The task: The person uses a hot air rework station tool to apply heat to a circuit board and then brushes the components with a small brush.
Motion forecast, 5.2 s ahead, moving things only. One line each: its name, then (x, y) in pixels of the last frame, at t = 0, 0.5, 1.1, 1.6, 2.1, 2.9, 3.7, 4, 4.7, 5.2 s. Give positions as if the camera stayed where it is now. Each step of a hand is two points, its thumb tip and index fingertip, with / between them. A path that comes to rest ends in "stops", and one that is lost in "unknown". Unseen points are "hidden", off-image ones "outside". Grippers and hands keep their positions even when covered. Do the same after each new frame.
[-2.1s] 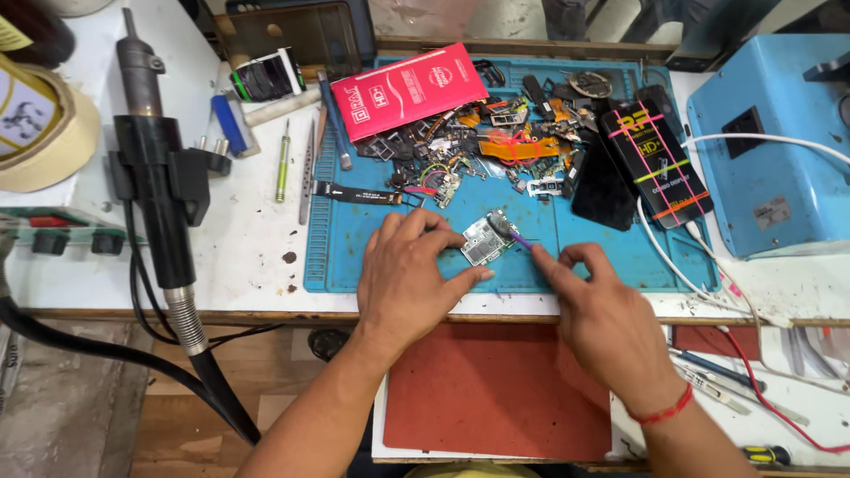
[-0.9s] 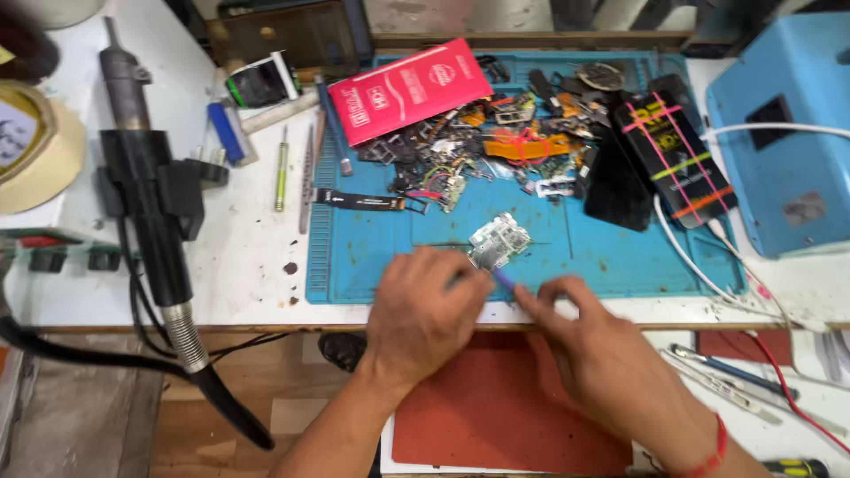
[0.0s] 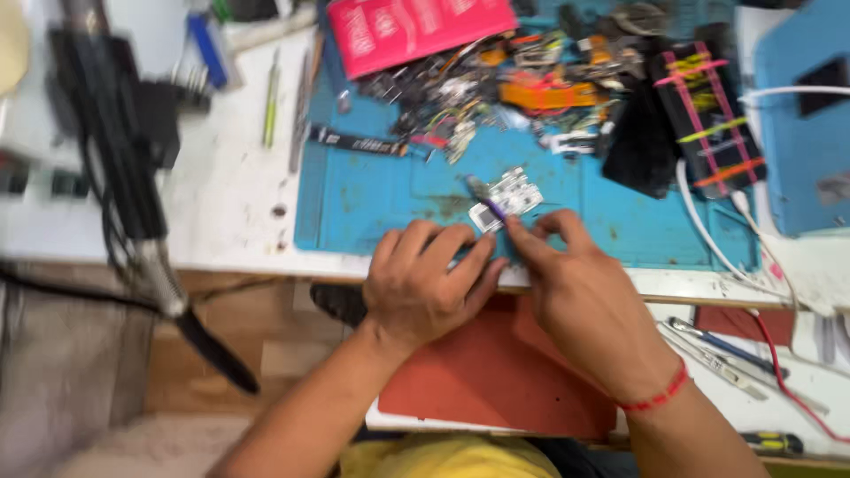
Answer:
small purple brush: (494, 208) (513, 239) (534, 229) (506, 247) (507, 241) (529, 221) (528, 239) (534, 221) (527, 246) (506, 229)
small phone circuit board: (506, 200) (504, 210) (509, 213) (509, 210) (506, 209) (502, 209) (502, 214) (499, 218) (502, 215) (512, 219)
left hand: (493, 262)/(484, 244) (492, 265)/(482, 250) (493, 263)/(485, 247) (495, 261)/(485, 247) (491, 261)/(481, 246) (490, 264)/(481, 240) (488, 254)/(471, 211) (486, 259)/(467, 227) (486, 253)/(462, 217) (489, 255)/(463, 217)
right hand: (553, 296)/(518, 242) (560, 284)/(530, 233) (562, 282)/(539, 237) (548, 302)/(525, 247) (544, 297)/(524, 247) (562, 281)/(540, 235) (555, 302)/(533, 254) (560, 276)/(540, 232) (575, 299)/(546, 249) (546, 314)/(527, 268)

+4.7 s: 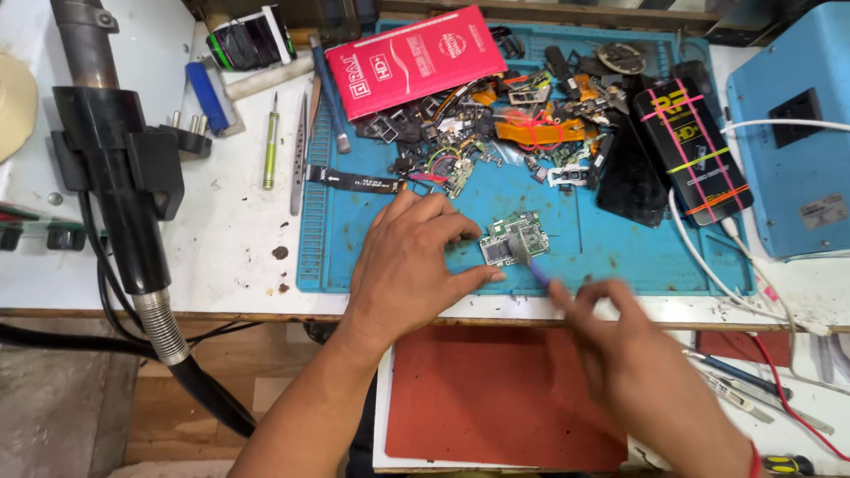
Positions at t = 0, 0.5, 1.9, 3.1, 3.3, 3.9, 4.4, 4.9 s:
small purple brush: (535, 270) (514, 252) (548, 249) (510, 265) (540, 267) (542, 253) (543, 255) (547, 241)
small phone circuit board: (513, 239) (522, 242) (516, 243) (525, 255) (525, 257) (516, 252) (521, 247) (518, 240)
left hand: (496, 277)/(472, 239) (498, 278)/(473, 239) (497, 280)/(477, 242) (502, 289)/(491, 234) (502, 292)/(489, 236) (493, 288)/(482, 239) (499, 283)/(487, 233) (500, 277)/(484, 228)
right hand: (583, 325)/(554, 273) (554, 339)/(535, 292) (570, 333)/(541, 264) (552, 337)/(527, 257) (580, 325)/(548, 258) (577, 326)/(543, 268) (582, 335)/(547, 269) (583, 326)/(552, 259)

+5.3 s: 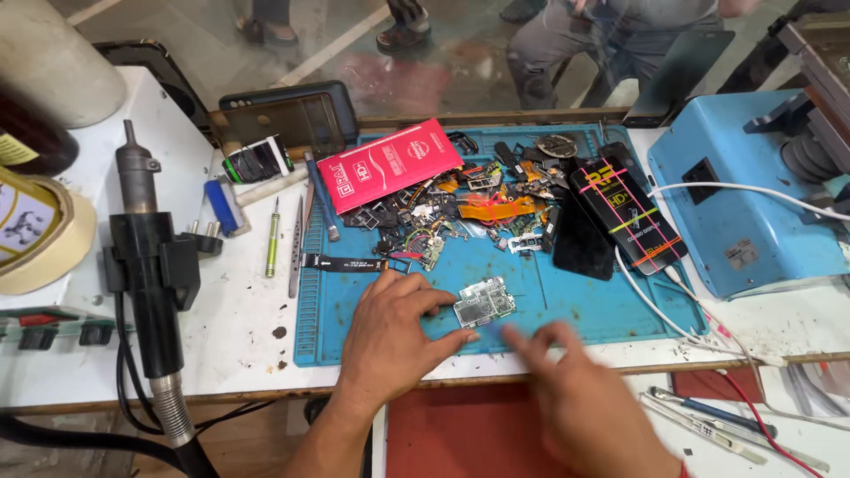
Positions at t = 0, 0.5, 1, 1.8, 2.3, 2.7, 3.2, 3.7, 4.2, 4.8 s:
small purple brush: (502, 323) (499, 303) (502, 301) (506, 293) (502, 301) (510, 292) (510, 304) (487, 308) (501, 305) (499, 291)
left hand: (472, 338)/(452, 303) (468, 331)/(446, 303) (467, 327)/(449, 298) (469, 328)/(450, 296) (470, 328)/(452, 290) (468, 334)/(451, 298) (469, 335)/(450, 300) (462, 339)/(448, 304) (471, 346)/(457, 327) (464, 339)/(452, 328)
right hand: (543, 374)/(506, 320) (543, 378)/(506, 320) (535, 367)/(506, 315) (535, 349)/(513, 305) (540, 349)/(514, 301) (543, 367)/(510, 306) (551, 358)/(527, 312) (543, 375)/(505, 320) (548, 370)/(512, 314) (543, 369)/(505, 312)

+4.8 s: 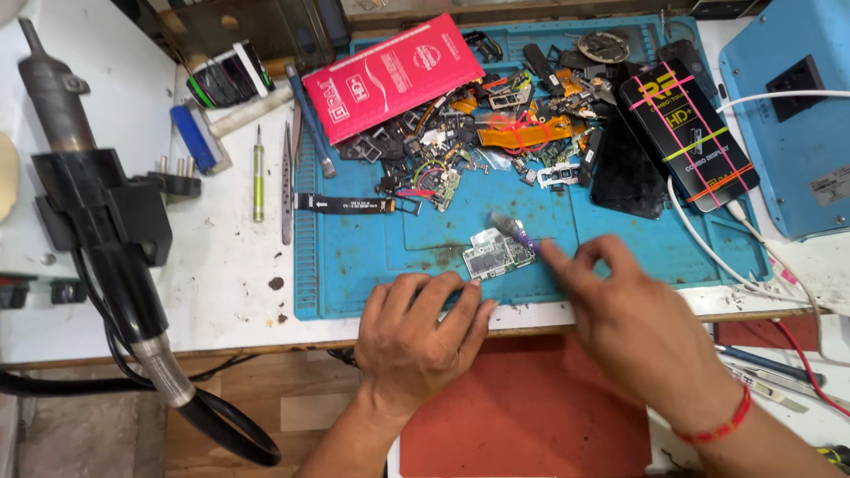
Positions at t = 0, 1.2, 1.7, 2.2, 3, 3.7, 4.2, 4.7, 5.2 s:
small purple brush: (527, 242) (527, 280) (510, 311) (489, 278) (517, 262) (522, 253) (519, 240) (501, 248) (504, 283)
right hand: (574, 330)/(533, 265) (580, 332)/(546, 274) (574, 366)/(526, 297) (540, 338)/(514, 279) (556, 324)/(525, 272) (574, 336)/(530, 268) (573, 311)/(532, 257) (566, 302)/(515, 250) (580, 319)/(530, 260)

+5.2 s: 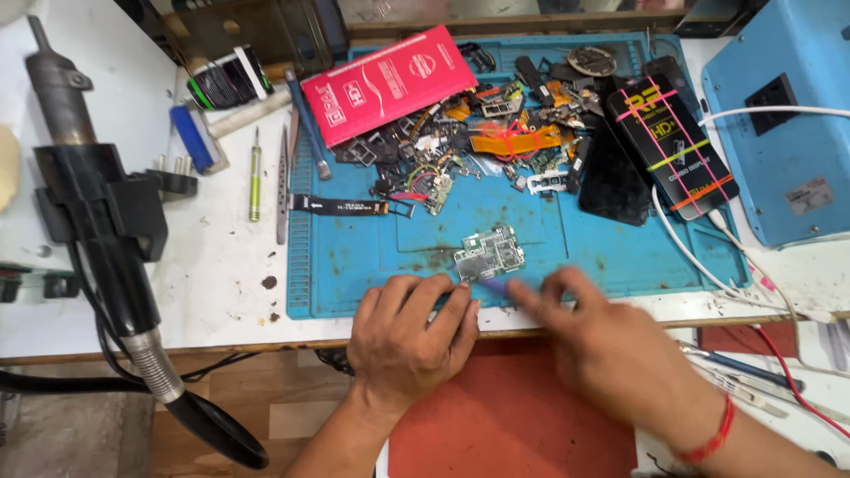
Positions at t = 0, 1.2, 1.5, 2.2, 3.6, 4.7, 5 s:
small purple brush: (494, 284) (527, 266) (518, 266) (521, 220) (532, 212) (489, 258) (518, 229)
small phone circuit board: (487, 254) (505, 241) (514, 234) (491, 224) stops
left hand: (472, 302)/(460, 289) (503, 275)/(478, 229) (505, 275)/(483, 223) (477, 258)/(465, 229) (477, 276)/(469, 252) (481, 279)/(474, 257) (479, 279)/(470, 258)
right hand: (567, 321)/(520, 262) (566, 315)/(544, 259) (569, 321)/(532, 259) (553, 293)/(530, 244) (563, 294)/(537, 234) (558, 307)/(511, 243) (561, 306)/(520, 245)

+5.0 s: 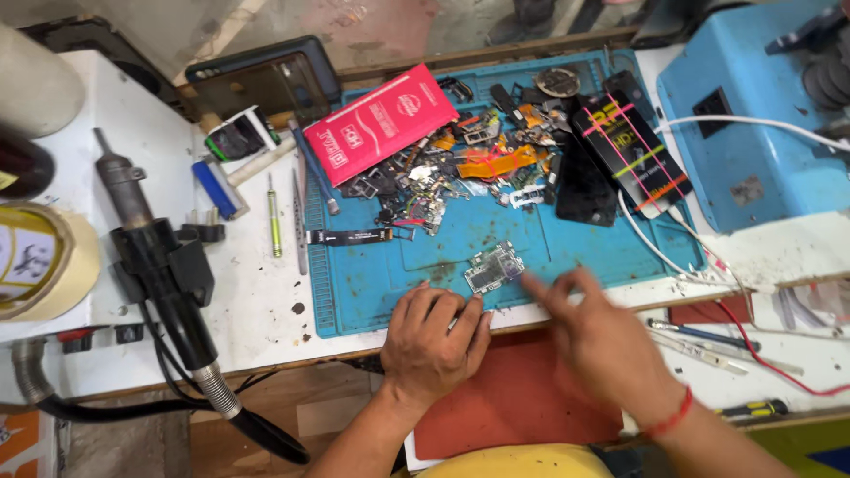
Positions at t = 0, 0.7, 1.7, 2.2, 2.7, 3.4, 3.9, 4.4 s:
small purple brush: (515, 270) (517, 273) (504, 292) (505, 299) (509, 293) (543, 270) (497, 290) (517, 283)
small phone circuit board: (493, 268) (498, 268) (502, 265) (504, 266) (504, 267) (509, 275) (489, 277) (476, 278)
right hand: (557, 332)/(518, 284) (550, 326)/(517, 280) (563, 320)/(527, 273) (570, 341)/(529, 285) (561, 328)/(527, 279) (575, 335)/(546, 277) (523, 341)/(530, 326) (534, 345)/(535, 308)

